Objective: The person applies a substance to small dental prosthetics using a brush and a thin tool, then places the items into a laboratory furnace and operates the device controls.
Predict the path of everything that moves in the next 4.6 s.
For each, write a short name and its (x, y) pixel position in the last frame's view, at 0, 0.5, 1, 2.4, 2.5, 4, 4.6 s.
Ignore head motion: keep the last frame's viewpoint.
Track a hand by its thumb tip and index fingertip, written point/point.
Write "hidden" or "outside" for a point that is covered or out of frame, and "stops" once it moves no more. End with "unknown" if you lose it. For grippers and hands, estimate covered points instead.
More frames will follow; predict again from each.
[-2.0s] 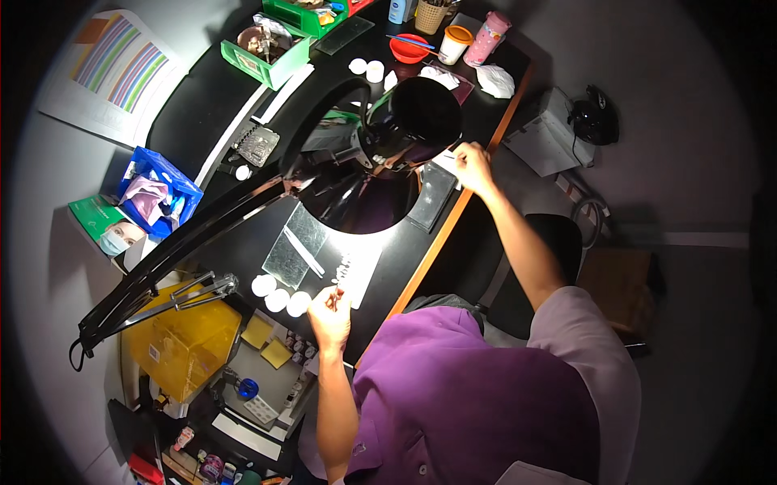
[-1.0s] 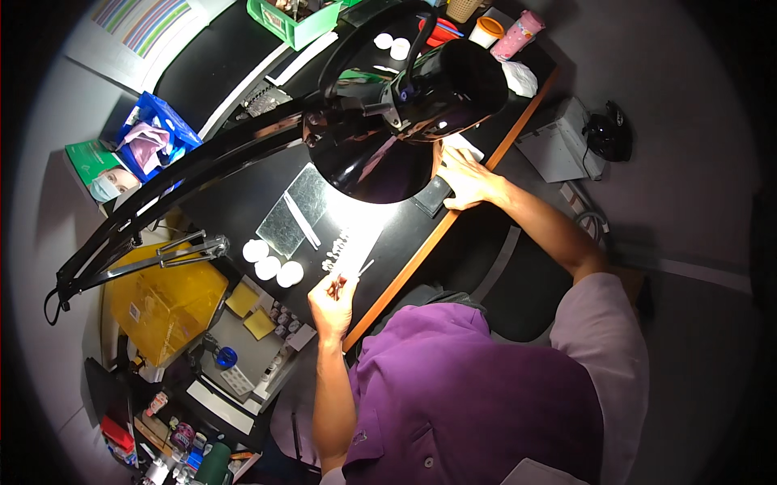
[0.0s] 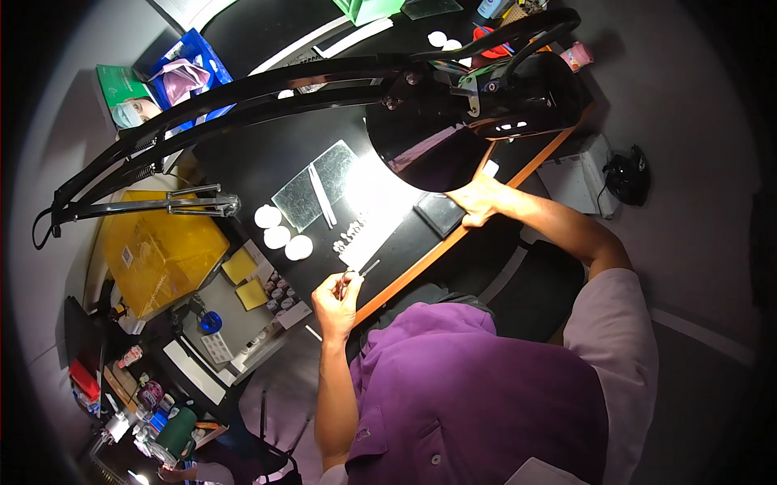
metal forceps holding a dental crown: (345, 284) (340, 287) (332, 285) (326, 283) (326, 283) (342, 295) (337, 296)
flat black palette case: (441, 212) (405, 250) (388, 251) (397, 240) stops
small folded white tissue: (488, 170) (450, 201) (436, 202) stops
white tissue sheet: hidden hidden hidden hidden hidden (387, 131) (362, 161)
thin black brush: hidden hidden hidden (412, 218) (412, 219) (413, 236) (413, 236)
tooth shade tab: (370, 267) (365, 270) (354, 272) (351, 266) (351, 267) (365, 277) (358, 279)
left hand: (358, 274)/(356, 274) (352, 276)/(352, 275) (346, 277)/(343, 275) (341, 273)/(339, 270) (341, 273)/(339, 271) (355, 282)/(354, 282) (349, 283)/(348, 283)
right hand: (471, 219)/(443, 186) (433, 254)/(402, 216) (417, 254)/(377, 215) (415, 235)/(413, 224) (414, 238)/(412, 224) (414, 127)/(421, 118) (396, 149)/(383, 144)

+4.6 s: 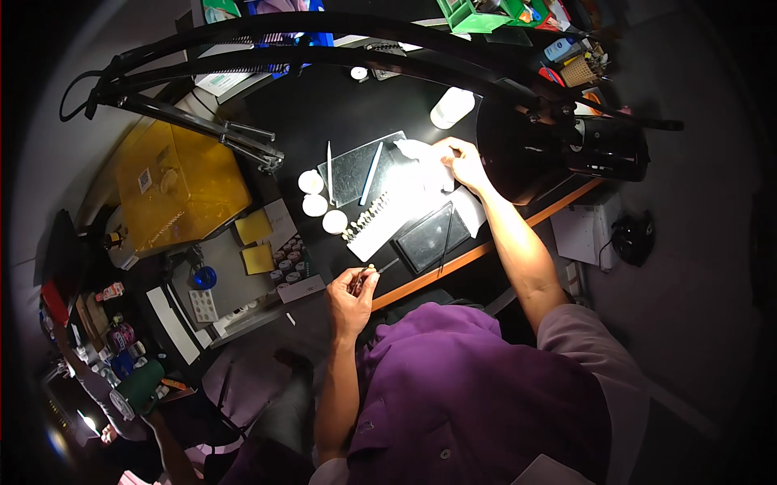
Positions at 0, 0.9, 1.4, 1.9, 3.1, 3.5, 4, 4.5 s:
metal forceps holding a dental crown: (361, 279) (354, 279) (346, 277) (350, 260) (381, 268) (392, 269) (410, 240) (401, 244)
white tissue sheet: (421, 155) (414, 170) (414, 170) (414, 170) hidden hidden hidden hidden
white plastic bottle: (452, 108) (442, 113) (422, 118) (416, 131) (416, 131) (416, 131) (416, 131) hidden
white syringe with blue tip: hidden hidden hidden hidden (528, 149) (516, 143) (444, 245) (438, 253)
tooth shade tab: (386, 267) (380, 265) (372, 263) (375, 241) hidden hidden hidden hidden
left hand: (376, 269)/(374, 269) (371, 267)/(369, 266) (362, 267)/(359, 267) (370, 249)/(367, 251) (377, 224)/(390, 232) (386, 223)/(395, 226) (425, 223)/(422, 216) (425, 228)/(417, 222)
right hand: (446, 155)/(437, 147) (458, 131)/(453, 126) (417, 128)/(418, 116) (397, 154)/(410, 117) (521, 167)/(530, 159) (518, 156)/(526, 150) (461, 253)/(450, 250) (447, 264)/(445, 256)

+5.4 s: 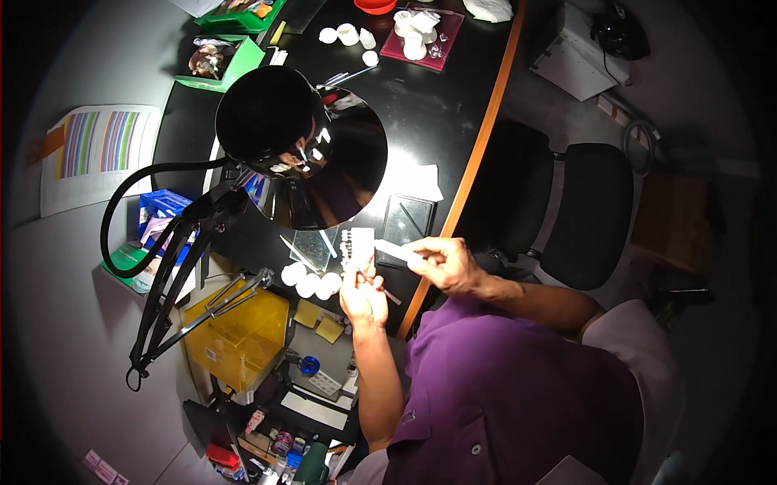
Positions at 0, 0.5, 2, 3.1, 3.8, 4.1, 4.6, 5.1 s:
metal forceps holding a dental crown: (379, 286) (381, 281) (382, 277) (378, 275) (379, 276) (379, 280) (377, 302) (361, 311)
white syringe with blue tip: (397, 251) (381, 261) (383, 256) (390, 258) (392, 259) (394, 260) (425, 140) (429, 156)
left hand: (345, 261)/(359, 256) (356, 261)/(365, 249) (360, 262)/(368, 252) (362, 261)/(371, 253) (367, 263)/(376, 257) (362, 263)/(373, 256) (355, 283)/(365, 273) (338, 293)/(346, 282)
right hand: (414, 258)/(408, 246) (392, 263)/(384, 257) (400, 263)/(393, 248) (408, 261)/(392, 247) (412, 264)/(400, 249) (419, 262)/(406, 247) (429, 143)/(426, 128) (392, 133)/(355, 145)

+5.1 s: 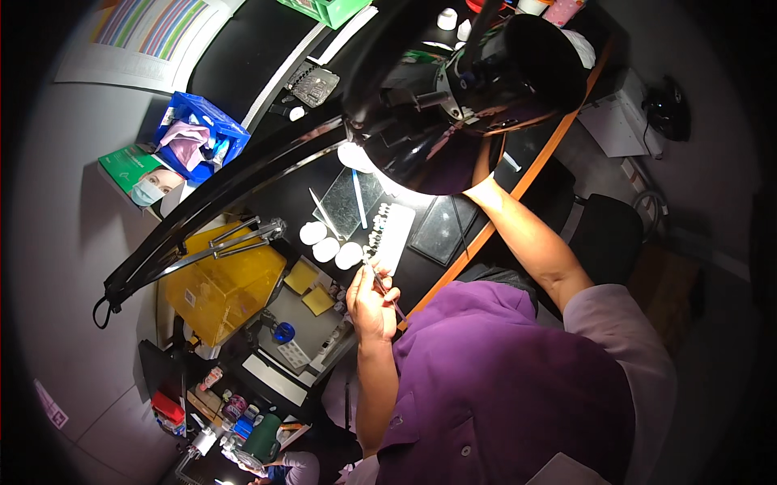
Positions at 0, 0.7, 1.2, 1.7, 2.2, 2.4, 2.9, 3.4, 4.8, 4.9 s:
metal forceps holding a dental crown: (382, 289) (381, 274) (387, 271) (388, 273) (388, 272) (388, 272) (383, 277) (371, 272) (393, 278) (396, 279)
thin black brush: (460, 228) (460, 228) (460, 228) (460, 228) (460, 228) (460, 228) (460, 228) (460, 228) (470, 239) (470, 247)
tooth shade tab: (368, 259) (364, 242) (367, 242) (368, 242) (369, 241) (369, 241) (369, 257) hidden hidden hidden
left hand: (365, 264)/(375, 255) (361, 251)/(372, 243) (366, 249)/(376, 242) (367, 252)/(376, 245) (368, 251)/(377, 246) (367, 251)/(376, 247) (363, 258)/(380, 247) (378, 262)/(382, 253) (397, 278)/(403, 256) (397, 280)/(403, 257)
right hand: (483, 126)/(439, 121) (414, 187)/(414, 166) (394, 229)/(395, 220) (392, 224)/(394, 215) (392, 224)/(394, 215) (392, 224)/(394, 216) (419, 210)/(419, 203) (489, 149)/(490, 143) (470, 214)/(433, 235) (447, 241)/(431, 248)

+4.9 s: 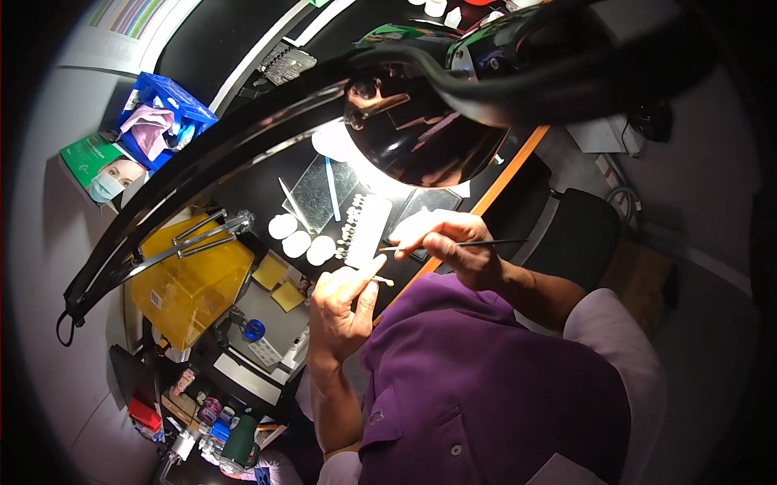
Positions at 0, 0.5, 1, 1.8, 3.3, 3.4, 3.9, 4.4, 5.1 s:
metal forceps holding a dental crown: (373, 280) (385, 289) (385, 290) (385, 284) (319, 331) (313, 347) (275, 410) (289, 432) (279, 457)
thin black brush: (452, 245) (465, 287) (466, 295) (464, 281) (474, 135) hidden hidden hidden hidden
left hand: (374, 281)/(380, 256) (379, 289)/(385, 271) (378, 289)/(386, 271) (378, 281)/(384, 264) (320, 338)/(315, 320) (314, 351)/(308, 334) (278, 415)/(271, 404) (291, 433)/(283, 425) (280, 457)/(273, 452)
right hand: (428, 239)/(410, 247) (423, 286)/(437, 287) (421, 291)/(438, 295) (426, 276)/(437, 278) (461, 136)/(457, 131) (456, 130)/(455, 128) (495, 116)/(495, 111) (354, 379)/(353, 377) (328, 450)/(315, 444)

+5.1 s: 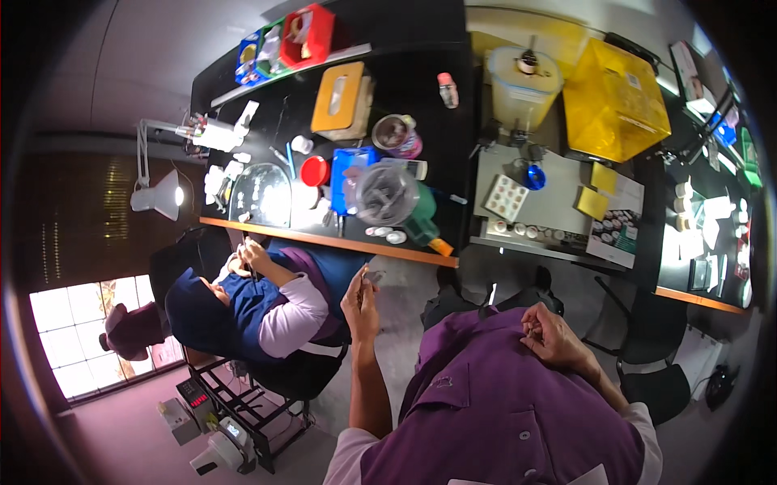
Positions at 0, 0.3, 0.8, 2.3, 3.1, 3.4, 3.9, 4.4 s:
metal forceps holding a dental crown: (364, 275) (330, 251) (328, 237) (370, 282) (367, 270) stops
tooth shade tab: hidden hidden hidden (391, 283) (418, 278) (420, 277) stops
left hand: (367, 277)/(367, 263) (333, 252)/(333, 237) (330, 239)/(333, 225) (384, 279)/(386, 275) (368, 271)/(378, 260) stops
right hand: (523, 338)/(526, 316) (471, 340)/(477, 315) (445, 319)/(448, 307) (398, 287)/(401, 286) (426, 284)/(429, 285) (428, 283)/(430, 283) stops

